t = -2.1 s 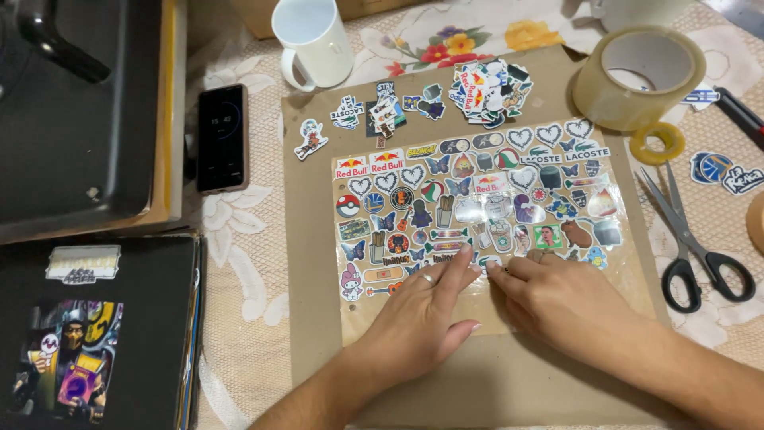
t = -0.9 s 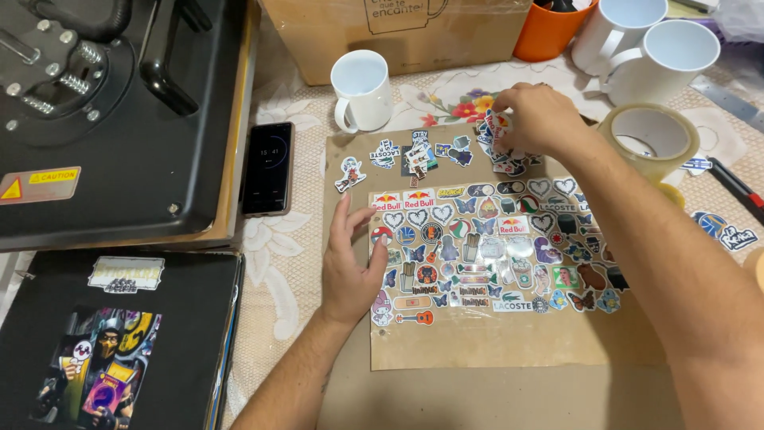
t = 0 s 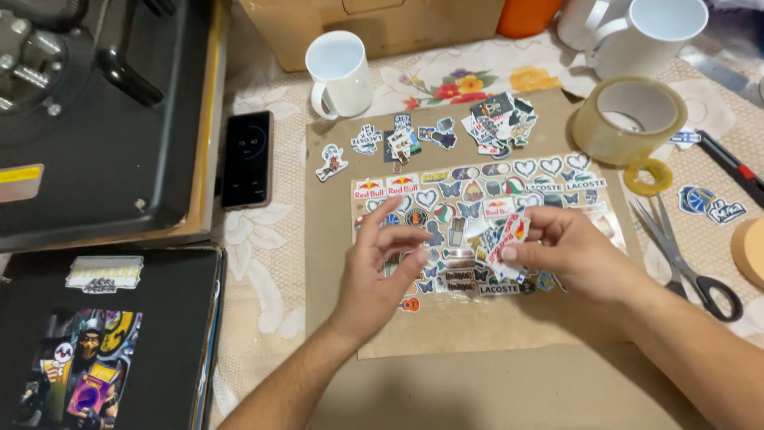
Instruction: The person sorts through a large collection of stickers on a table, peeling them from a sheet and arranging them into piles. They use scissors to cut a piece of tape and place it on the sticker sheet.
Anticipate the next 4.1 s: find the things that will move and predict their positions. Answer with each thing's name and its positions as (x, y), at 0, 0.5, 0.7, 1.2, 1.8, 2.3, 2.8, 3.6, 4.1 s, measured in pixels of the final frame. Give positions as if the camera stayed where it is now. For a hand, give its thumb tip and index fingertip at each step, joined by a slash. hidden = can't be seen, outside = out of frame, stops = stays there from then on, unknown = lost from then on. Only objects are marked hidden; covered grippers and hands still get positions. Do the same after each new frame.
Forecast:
bunch of stickers with Red Bull logos: (506, 242) (506, 277) (502, 280) (551, 249) (503, 275) (528, 276) (517, 312) (530, 329) (517, 333)
small round orange and black sticker: hidden hidden hidden hidden (474, 278) (475, 306) (478, 318) hidden hidden
narrow brown figure sticker: hidden hidden hidden hidden hidden hidden (473, 312) (472, 327) (476, 329)
left hand: (423, 255)/(399, 203) (464, 280)/(438, 227) (473, 295)/(445, 233) (459, 336)/(492, 269) (466, 285)/(439, 234) (467, 301)/(448, 238) (463, 308)/(450, 237) (467, 310)/(465, 255) (468, 313)/(470, 255)
right hand: (501, 251)/(493, 237) (503, 286)/(502, 272) (497, 291)/(491, 268) (538, 254)/(543, 241) (504, 284)/(505, 262) (519, 286)/(514, 272) (507, 317)/(487, 320) (521, 337)/(489, 334) (517, 340)/(488, 340)

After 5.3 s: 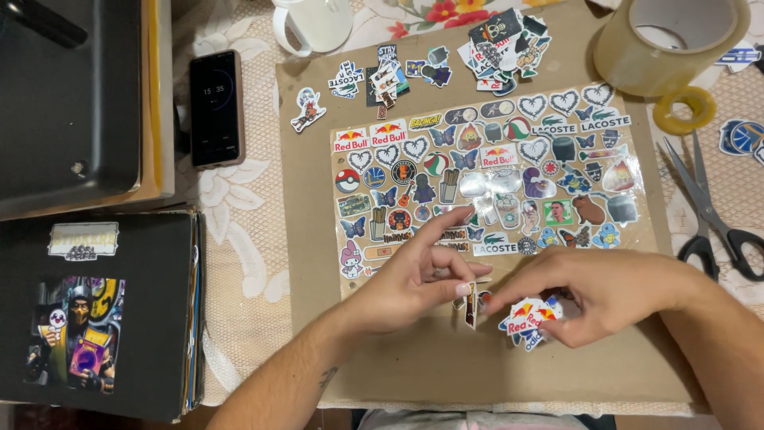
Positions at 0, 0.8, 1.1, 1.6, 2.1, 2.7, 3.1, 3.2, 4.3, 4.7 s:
bunch of stickers with Red Bull logos: (530, 320) (531, 274) (526, 245) (515, 224) (481, 190) (487, 190) (482, 188) (482, 188) (478, 194) (467, 183)
narrow brown figure sticker: (470, 305) (378, 98) (388, 92) stops
teal jersey player sticker: hidden hidden hidden hidden hidden hidden hidden (528, 211) (513, 226) (481, 283)
blue and white striped sticker: hidden hidden hidden hidden (523, 208) (525, 192) (506, 192) (504, 192) (475, 181) (467, 180)
left hand: (467, 288)/(469, 212) (366, 93)/(324, 37) (388, 88)/(364, 20) (510, 210)/(499, 144) (478, 174)/(463, 130) (483, 186)/(465, 135) (491, 181)/(472, 140) (499, 191)/(475, 142) (487, 190)/(469, 139) (483, 187)/(464, 137)
right hand: (544, 321)/(483, 315) (526, 284)/(527, 282) (520, 252)/(515, 253) (506, 241)/(506, 223) (537, 195)/(524, 167) (536, 194)/(519, 174) (535, 199)/(509, 177) (532, 213)/(511, 180) (526, 232)/(521, 218) (499, 313)/(490, 302)

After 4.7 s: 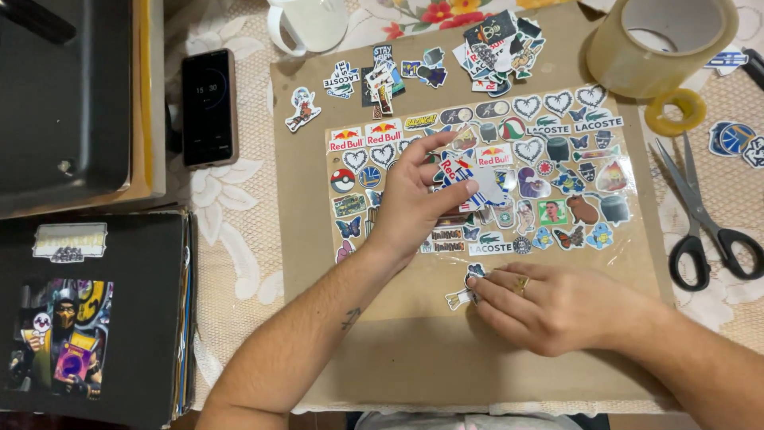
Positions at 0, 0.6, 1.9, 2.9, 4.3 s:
bunch of stickers with Red Bull logos: (461, 183) (461, 183) (473, 190) (483, 202) (472, 196)
Homer Simpson sticker: hidden hidden (516, 253) (480, 278) (480, 278)
blue and white striped sticker: (461, 180) (460, 182) (482, 188) (502, 206) outside
left hand: (476, 187)/(458, 138) (476, 187)/(458, 136) (482, 192)/(472, 150) (498, 217)/(491, 164) (485, 196)/(479, 166)
right hand: (493, 312)/(484, 301) (490, 284)/(481, 271) (556, 269)/(539, 262) (520, 214)/(515, 207) outside

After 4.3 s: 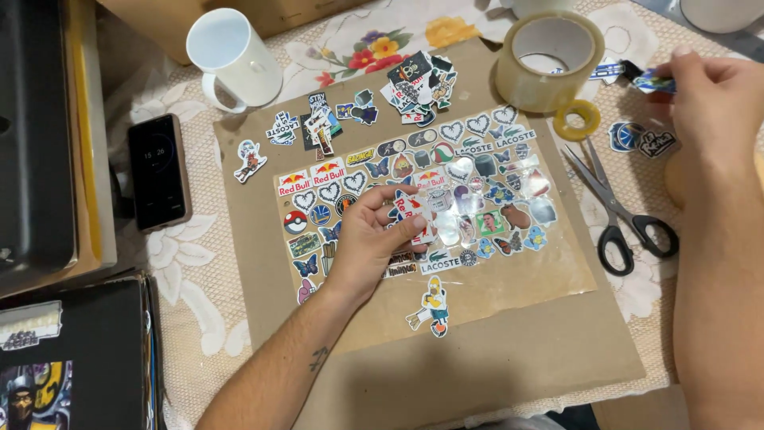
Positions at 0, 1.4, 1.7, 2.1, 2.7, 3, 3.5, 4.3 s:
blue and white striped sticker: (653, 82) (613, 68) stops
blue and white striped sticker: hidden hidden hidden hidden hidden (437, 228) (434, 225) (571, 101)
blue and green square sticker: hidden (443, 215) (452, 218) (440, 219) (443, 221) (457, 241) (485, 280) (504, 304)
left hand: (423, 218)/(415, 191) (439, 233)/(418, 177) (442, 240)/(421, 177) (432, 229)/(411, 173) (433, 235)/(416, 179) (434, 237)/(418, 182) (426, 228)/(409, 176) (432, 232)/(420, 189)
right hand: (673, 50)/(652, 73) (454, 205)/(451, 210) (456, 209)/(451, 216) (452, 220)/(453, 213) (452, 223)/(453, 218) (453, 233)/(456, 231) (495, 282)/(496, 278) (577, 122)/(572, 133)

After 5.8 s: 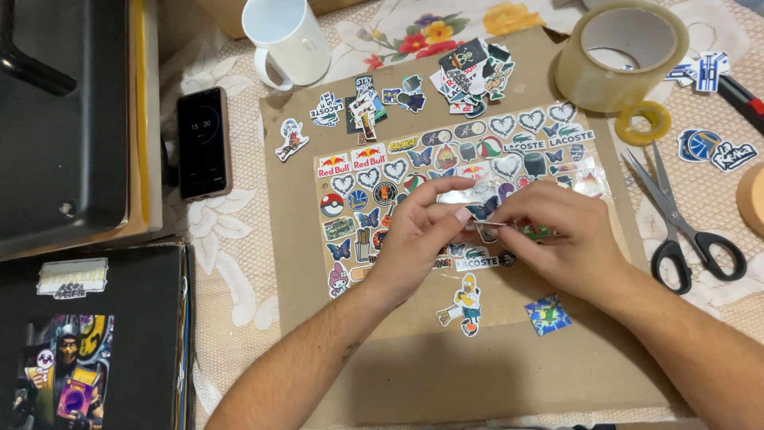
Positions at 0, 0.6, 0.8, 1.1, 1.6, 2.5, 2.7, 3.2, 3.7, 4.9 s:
bunch of stickers with Red Bull logos: (480, 220) (578, 193) (559, 205) (508, 232) (492, 224) (486, 226) (484, 224) (489, 219) (456, 206) (273, 117)
dark blue butterfly sticker: hidden (486, 275) (468, 316) stops
left hand: (467, 215)/(469, 182) (479, 271)/(487, 211) (459, 314)/(497, 270) (492, 273)/(485, 179) (473, 229)/(461, 173) (473, 231)/(458, 164) (472, 232)/(456, 162) (476, 226)/(453, 164) (419, 204)/(370, 103) (14, 185)/outside
right hand: (497, 224)/(489, 220) (575, 192)/(585, 187) (560, 206)/(564, 200) (518, 239)/(521, 211) (511, 239)/(507, 193) (506, 237)/(506, 211) (504, 239)/(494, 211) (509, 233)/(505, 225) (468, 202)/(483, 168) (461, 91)/(458, 66)

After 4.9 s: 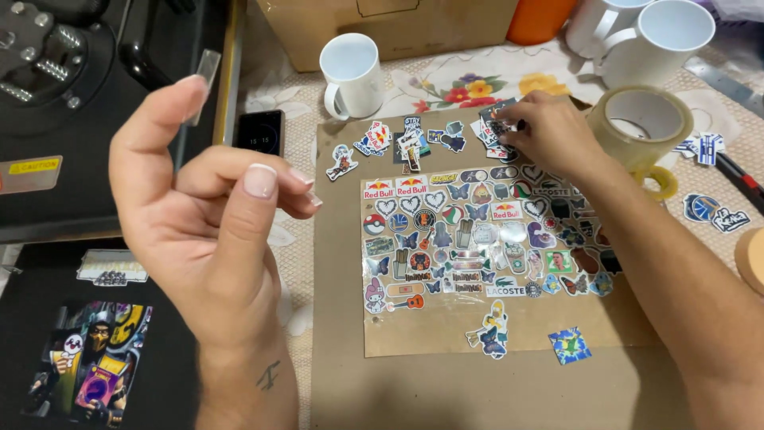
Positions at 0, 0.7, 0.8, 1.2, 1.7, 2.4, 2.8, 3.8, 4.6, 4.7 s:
black pirate skull sticker: (501, 115) (509, 112) (509, 111) (510, 107) (510, 107) (501, 114) (499, 110) (518, 89) (416, 138) (419, 142)
small strip of clear tape: (203, 86) (124, 87) (123, 89) (130, 87) (123, 91) (120, 99) (122, 106) (165, 97) hidden hidden
left hand: (258, 168)/(186, 97) (205, 177)/(120, 103) (206, 178)/(120, 105) (208, 178)/(125, 100) (205, 176)/(120, 97) (197, 177)/(109, 96) (196, 177)/(112, 99) (231, 168)/(153, 93) (213, 170)/(141, 96) (205, 173)/(135, 99)
right hand: (502, 139)/(500, 119) (510, 147)/(526, 132) (510, 144)/(526, 135) (514, 142)/(529, 135) (517, 139)/(533, 129) (499, 129)/(500, 111) (505, 129)/(503, 110) (521, 84)/(528, 83) (424, 130)/(426, 122) (430, 127)/(428, 115)

